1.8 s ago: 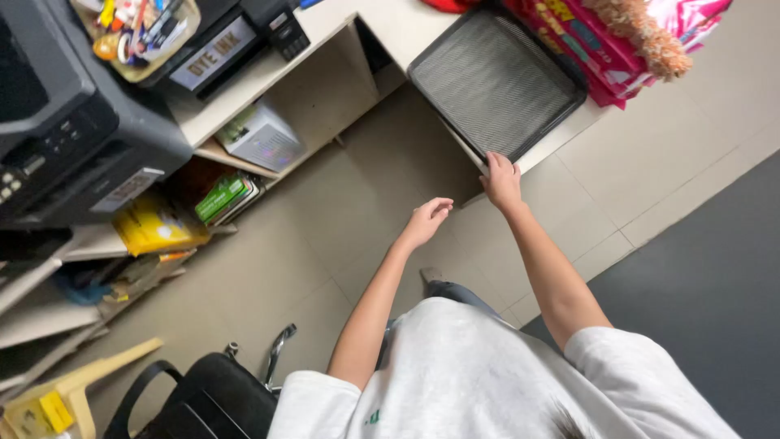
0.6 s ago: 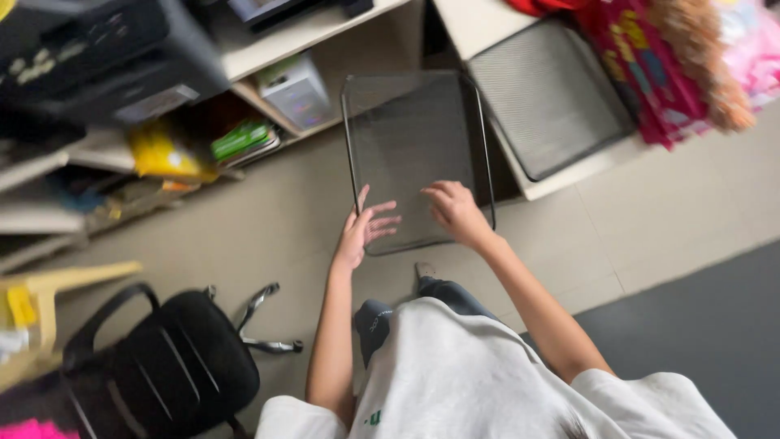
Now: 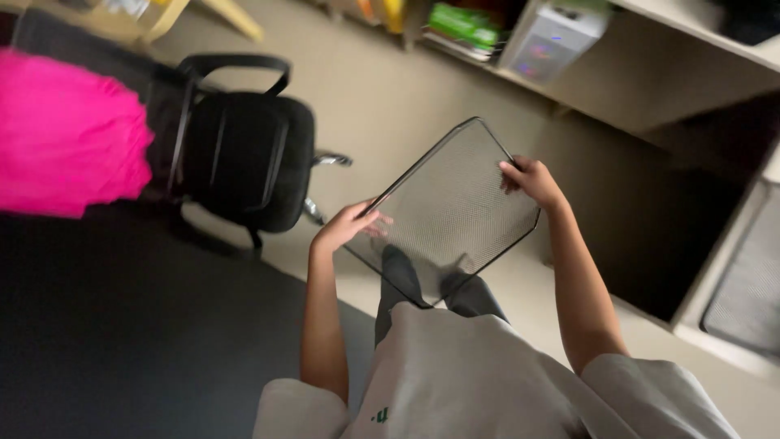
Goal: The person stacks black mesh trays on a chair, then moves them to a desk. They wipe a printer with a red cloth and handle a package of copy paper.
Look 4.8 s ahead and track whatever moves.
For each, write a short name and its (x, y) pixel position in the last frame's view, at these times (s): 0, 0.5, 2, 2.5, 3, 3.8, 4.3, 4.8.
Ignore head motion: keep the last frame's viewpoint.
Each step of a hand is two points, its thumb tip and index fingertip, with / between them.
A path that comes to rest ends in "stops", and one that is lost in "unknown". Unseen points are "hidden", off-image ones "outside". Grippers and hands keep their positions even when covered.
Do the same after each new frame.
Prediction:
black mesh tray: (444, 210) (333, 186) (280, 148) (277, 148) (282, 151) (288, 153) stops
black wire tray rack with mesh top tier: (225, 149) (225, 149) (232, 153) (229, 155) (236, 159) (237, 160) (235, 161) (243, 163)
left hand: (376, 212)/(386, 197) (250, 177)/(251, 169) (269, 209)/(263, 207) (263, 211)/(255, 208) (265, 210)/(256, 205) (259, 216)/(256, 211) (253, 212)/(251, 211) (254, 218)/(252, 216)
right hand: (500, 165)/(504, 176) (418, 165)/(416, 181) (386, 162)/(380, 178) (381, 159)/(375, 177) (380, 162)/(373, 180) (386, 166)/(378, 185) (377, 164)/(370, 182) (373, 164)/(365, 183)

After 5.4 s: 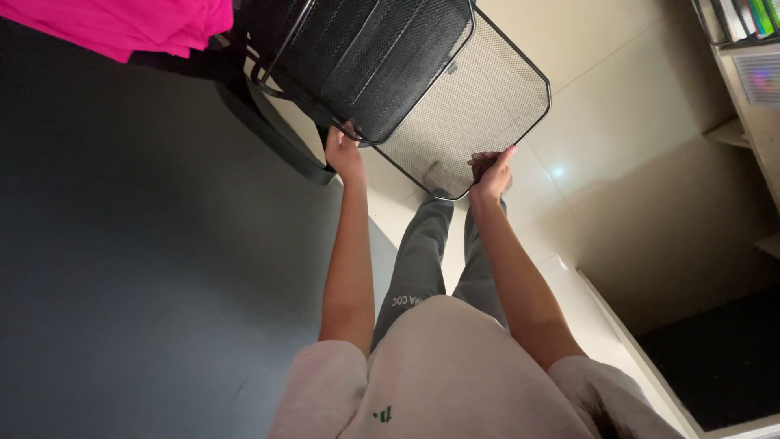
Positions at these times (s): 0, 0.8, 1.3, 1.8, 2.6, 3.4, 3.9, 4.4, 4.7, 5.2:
black mesh tray: (433, 90) (399, 69) (367, 44) (365, 41) (358, 24) (365, 14) (373, 18) (364, 28) stops
black wire tray rack with mesh top tier: (363, 51) (370, 44) (366, 40) (366, 35) (356, 8) (359, 2) (365, 1) (359, 3) stops
left hand: (350, 126)/(343, 115) (337, 116)/(338, 112) (337, 118)/(339, 112) (332, 118)/(336, 113) outside outside outside (389, 119)/(380, 88) (527, 215)/(546, 198) (746, 401)/(772, 401)
right hand: (518, 148)/(488, 157) (487, 126)/(464, 127) (462, 100)/(440, 100) (466, 96)/(440, 88) (510, 114)/(496, 114) (474, 71)/(457, 74) (455, 67)/(428, 62) (459, 127)/(451, 119) (546, 200)/(536, 178) (730, 390)/(759, 389)

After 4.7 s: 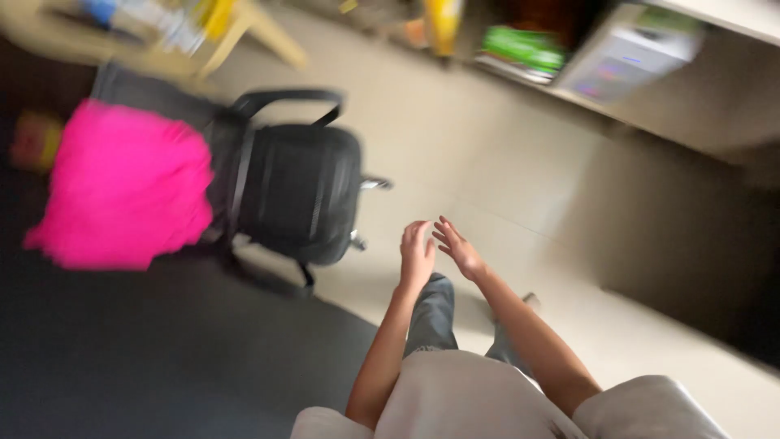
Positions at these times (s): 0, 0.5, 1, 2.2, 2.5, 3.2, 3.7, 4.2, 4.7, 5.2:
black mesh tray: hidden outside outside outside (689, 292) (449, 231) (427, 187) (393, 170) (387, 169) (380, 176)
left hand: (429, 239)/(428, 220) (730, 306)/(749, 294) outside (686, 284)/(691, 267) (547, 264)/(557, 252) (360, 208)/(355, 200) (313, 201)/(308, 191) (340, 250)/(328, 249) (352, 232)/(336, 235) (348, 239)/(336, 236)
right hand: (447, 225)/(442, 217) (726, 308)/(752, 294) outside outside (764, 255)/(760, 244) (524, 214)/(505, 220) (485, 188)/(470, 192) (451, 179)/(437, 184) (449, 175)/(435, 181) (437, 181)/(426, 185)

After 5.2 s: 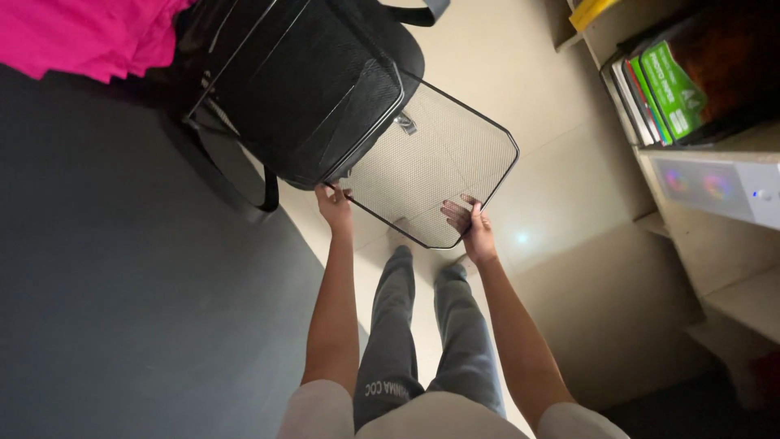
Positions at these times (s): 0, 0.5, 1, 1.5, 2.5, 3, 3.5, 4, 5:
black mesh tray: (424, 159) (425, 155) (408, 157) (408, 158) (408, 156) (408, 167) (407, 161) (408, 162) (393, 144)
black wire tray rack with mesh top tier: (299, 76) (299, 76) (299, 76) (299, 76) (316, 86) (312, 90) (312, 89) (315, 90) (320, 88)
left hand: (339, 188)/(327, 176) (335, 173)/(321, 161) (323, 165)/(308, 154) (322, 168)/(306, 153) (322, 166)/(303, 152) (314, 163)/(305, 152) (313, 159)/(302, 148) (313, 157)/(308, 147) (309, 152)/(307, 145)
right hand: (479, 203)/(463, 196) (470, 205)/(456, 195) (452, 210)/(439, 200) (453, 213)/(439, 202) (451, 207)/(436, 195) (454, 218)/(442, 209) (448, 211)/(436, 203) (446, 213)/(435, 204) (434, 192)/(422, 185)

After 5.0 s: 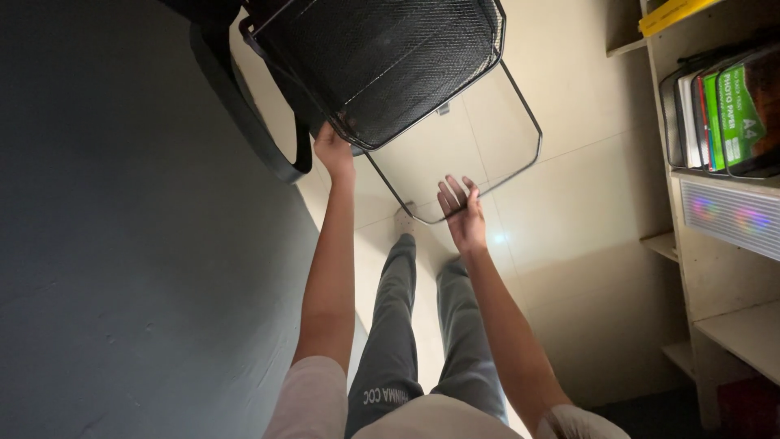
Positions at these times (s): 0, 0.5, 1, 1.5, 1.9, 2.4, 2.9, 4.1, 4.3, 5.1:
black mesh tray: (441, 128) (430, 109) (420, 84) (420, 78) (406, 70) (398, 55) (389, 38) (386, 10) (390, 7) (396, 11)
black wire tray rack with mesh top tier: (378, 49) (379, 47) (381, 35) (385, 11) (379, 10) (375, 7) (377, 9) outside outside outside
left hand: (341, 120)/(340, 112) (340, 111)/(341, 108) (334, 112)/(335, 107) outside outside outside outside outside outside outside
right hand: (478, 189)/(463, 178) (469, 174)/(455, 166) (469, 159)/(453, 148) (491, 149)/(473, 138) (483, 138)/(462, 135) (469, 135)/(444, 129) (471, 115)/(440, 110) (452, 76)/(422, 60) (449, 73)/(421, 53) (499, 159)/(477, 152)

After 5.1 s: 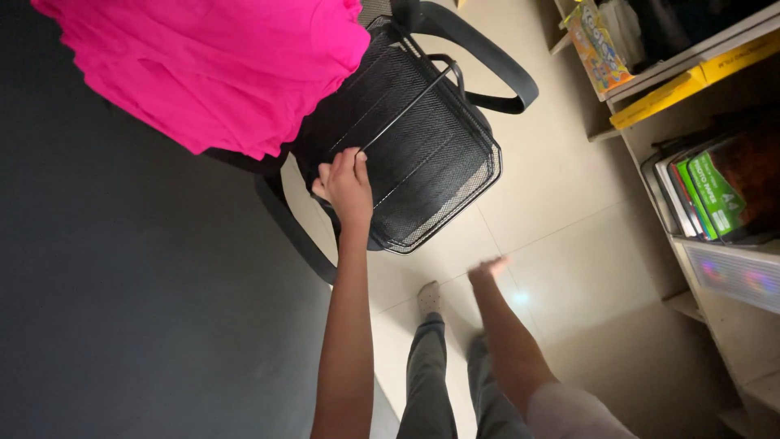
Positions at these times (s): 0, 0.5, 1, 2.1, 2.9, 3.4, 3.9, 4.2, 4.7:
black mesh tray: hidden hidden outside outside outside outside (594, 360) (538, 280) (495, 256)
left hand: (362, 154)/(360, 151) (357, 160)/(355, 147) (591, 419)/(615, 412) outside outside (576, 409)/(574, 390) (466, 311)/(463, 303) (435, 290)/(433, 280) (399, 259)/(379, 247)
right hand: (511, 253)/(490, 245) (499, 263)/(481, 263) outside/(631, 410) outside outside outside (624, 359)/(607, 356) (587, 300)/(571, 299) (543, 275)/(531, 272)

